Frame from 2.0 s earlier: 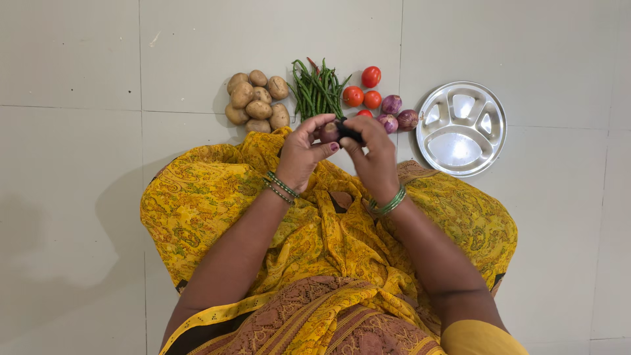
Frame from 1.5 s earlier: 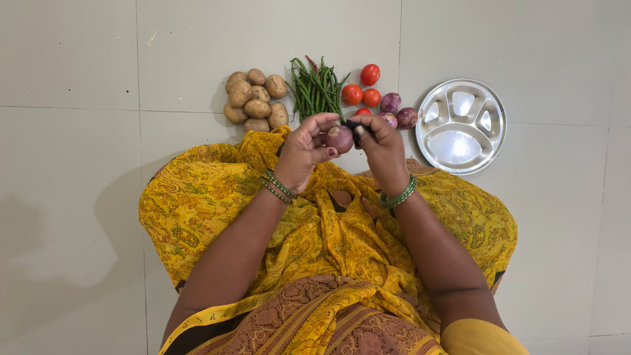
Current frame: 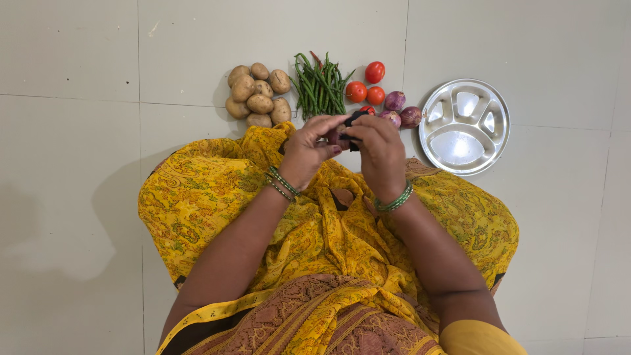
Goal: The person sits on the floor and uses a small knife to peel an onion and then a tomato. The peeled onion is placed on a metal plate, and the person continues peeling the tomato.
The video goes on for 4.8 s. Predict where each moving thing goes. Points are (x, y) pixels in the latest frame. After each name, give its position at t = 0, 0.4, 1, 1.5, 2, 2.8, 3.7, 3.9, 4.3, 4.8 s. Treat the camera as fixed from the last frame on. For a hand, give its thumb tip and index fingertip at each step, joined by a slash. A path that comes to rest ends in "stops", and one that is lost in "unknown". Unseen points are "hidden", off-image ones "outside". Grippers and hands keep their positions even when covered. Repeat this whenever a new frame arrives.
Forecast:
left hand: (341, 150)/(348, 117) (337, 139)/(338, 113) (340, 147)/(343, 114) (333, 138)/(333, 109) (339, 144)/(340, 120) (340, 151)/(344, 122) (340, 151)/(340, 120) (336, 139)/(336, 113) (339, 150)/(344, 121) (337, 134)/(334, 111)
right hand: (355, 134)/(353, 128) (358, 133)/(357, 116) (359, 134)/(355, 121) (347, 141)/(349, 131) (361, 127)/(365, 118) (358, 130)/(355, 123) (360, 129)/(355, 122) (354, 130)/(355, 121) (346, 136)/(348, 127) (351, 131)/(355, 120)

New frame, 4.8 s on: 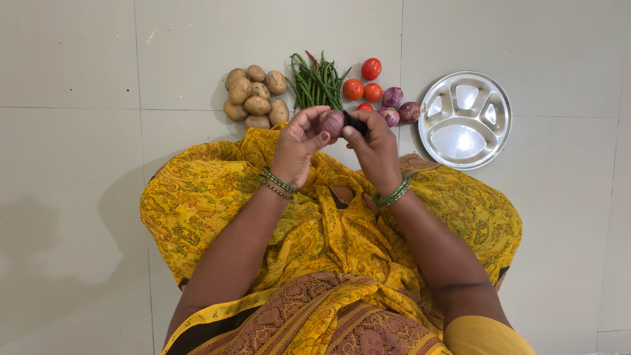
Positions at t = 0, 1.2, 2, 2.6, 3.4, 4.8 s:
red onion: (331, 123) (333, 129) (335, 127) (334, 123) (330, 131) (337, 136)
small black cloth: (354, 123) (346, 133) (345, 135) (356, 127) (365, 134) (360, 129)
left hand: (331, 133)/(328, 109) (335, 143)/(338, 114) (335, 142)/(338, 114) (330, 132)/(329, 107) (335, 140)/(332, 114) (336, 152)/(343, 120)
right hand: (346, 129)/(350, 118) (342, 136)/(347, 125) (338, 138)/(346, 129) (353, 125)/(353, 120) (379, 122)/(374, 120) (356, 127)/(356, 116)

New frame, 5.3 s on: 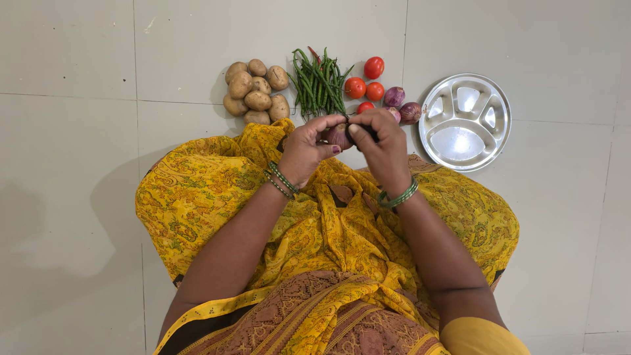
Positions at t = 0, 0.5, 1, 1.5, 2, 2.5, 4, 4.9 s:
right hand: (354, 129)/(354, 122) (344, 135)/(348, 128) (361, 118)/(356, 118) (350, 126)/(353, 121) (354, 126)/(356, 121) (359, 120)/(357, 119) stops

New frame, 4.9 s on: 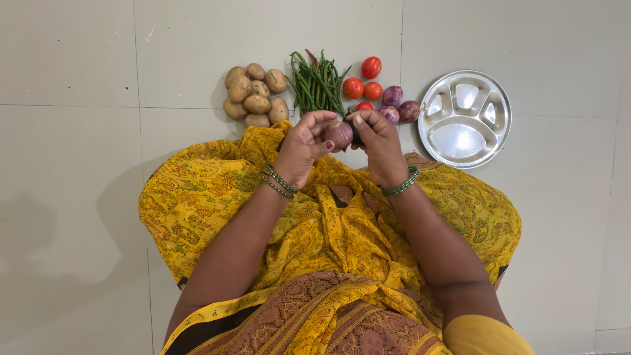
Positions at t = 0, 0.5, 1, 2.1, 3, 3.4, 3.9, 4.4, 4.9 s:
red onion: (338, 135) (331, 137) (327, 124) (410, 92) (417, 97) stops
small black cloth: (356, 131) (346, 126) (350, 136) hidden hidden hidden (361, 167) (334, 198) (346, 194)
orange-red tomato: (353, 88) (353, 88) (353, 88) (353, 88) (344, 82) (362, 78) (346, 168) (345, 185) (345, 202)
left hand: (335, 144)/(335, 116) (335, 146)/(339, 118) (326, 129)/(323, 113) (334, 136)/(335, 118) (327, 179)/(333, 168) (337, 173)/(334, 160) (333, 147)/(339, 151) (337, 164)/(344, 163) (337, 170)/(346, 170)
right hand: (359, 118)/(350, 121) (341, 130)/(345, 125) (343, 129)/(342, 119) (410, 96)/(408, 75) (346, 96)/(347, 73) (358, 91)/(369, 64) (343, 179)/(349, 154) (339, 202)/(338, 186) (349, 191)/(347, 181)

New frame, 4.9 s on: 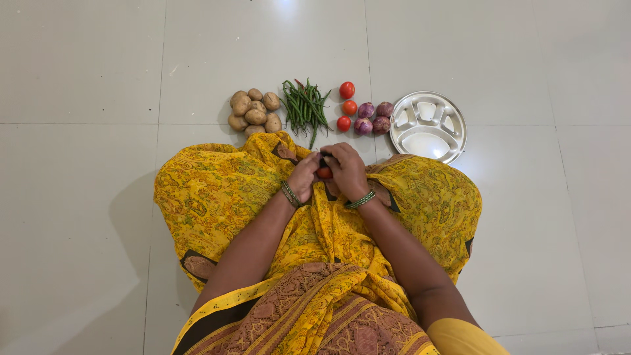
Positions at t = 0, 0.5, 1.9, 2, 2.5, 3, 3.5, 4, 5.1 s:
small black cloth: (324, 162) (330, 157) (335, 149) (337, 150) (327, 150) (331, 158) (341, 151) (334, 153) (340, 148)
orange-red tomato: (324, 171) (325, 170) (324, 158) (323, 156) (323, 160) (315, 151) (327, 160) (322, 154) (326, 156)
left hand: (319, 156)/(327, 156) (318, 155)/(328, 156) (319, 150)/(326, 147) (317, 148)/(323, 144) (321, 149)/(325, 141) (311, 146)/(313, 142) (322, 155)/(323, 149) (323, 154)/(325, 145) (327, 156)/(329, 144)
right hand: (327, 159)/(324, 150) (329, 156)/(330, 151) (333, 147)/(335, 142) (335, 148)/(336, 143) (329, 151)/(329, 143) (330, 153)/(330, 145) (337, 148)/(336, 144) (333, 151)/(333, 146) (337, 144)/(337, 140)

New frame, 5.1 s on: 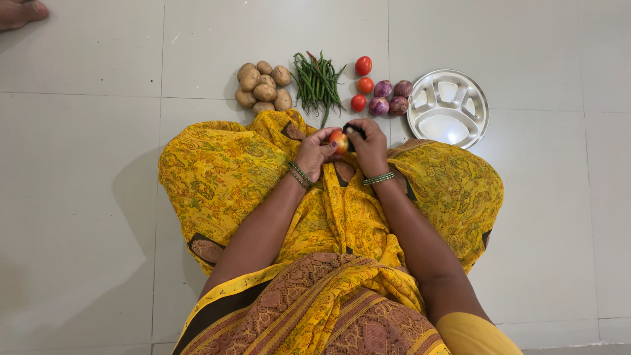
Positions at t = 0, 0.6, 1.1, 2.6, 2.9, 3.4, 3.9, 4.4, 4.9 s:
small black cloth: (353, 134) (339, 137) (351, 140) (354, 135) (339, 135) (351, 138) (341, 143) (347, 142) (350, 138)
orange-red tomato: (338, 142) (334, 139) (334, 137) (338, 138) (330, 132) (340, 141) (333, 144) (333, 137) (340, 143)
left hand: (338, 142)/(340, 129) (334, 139)/(334, 129) (331, 135)/(332, 124) (336, 137)/(334, 126) (331, 132)/(328, 123) (338, 142)/(338, 128) (337, 145)/(337, 132) (333, 137)/(331, 128) (339, 145)/(339, 132)
right hand: (350, 130)/(350, 126) (344, 140)/(339, 130) (347, 132)/(346, 126) (351, 129)/(350, 124) (338, 141)/(339, 129) (352, 130)/(347, 129) (342, 142)/(341, 133) (347, 138)/(347, 128) (352, 132)/(348, 127)

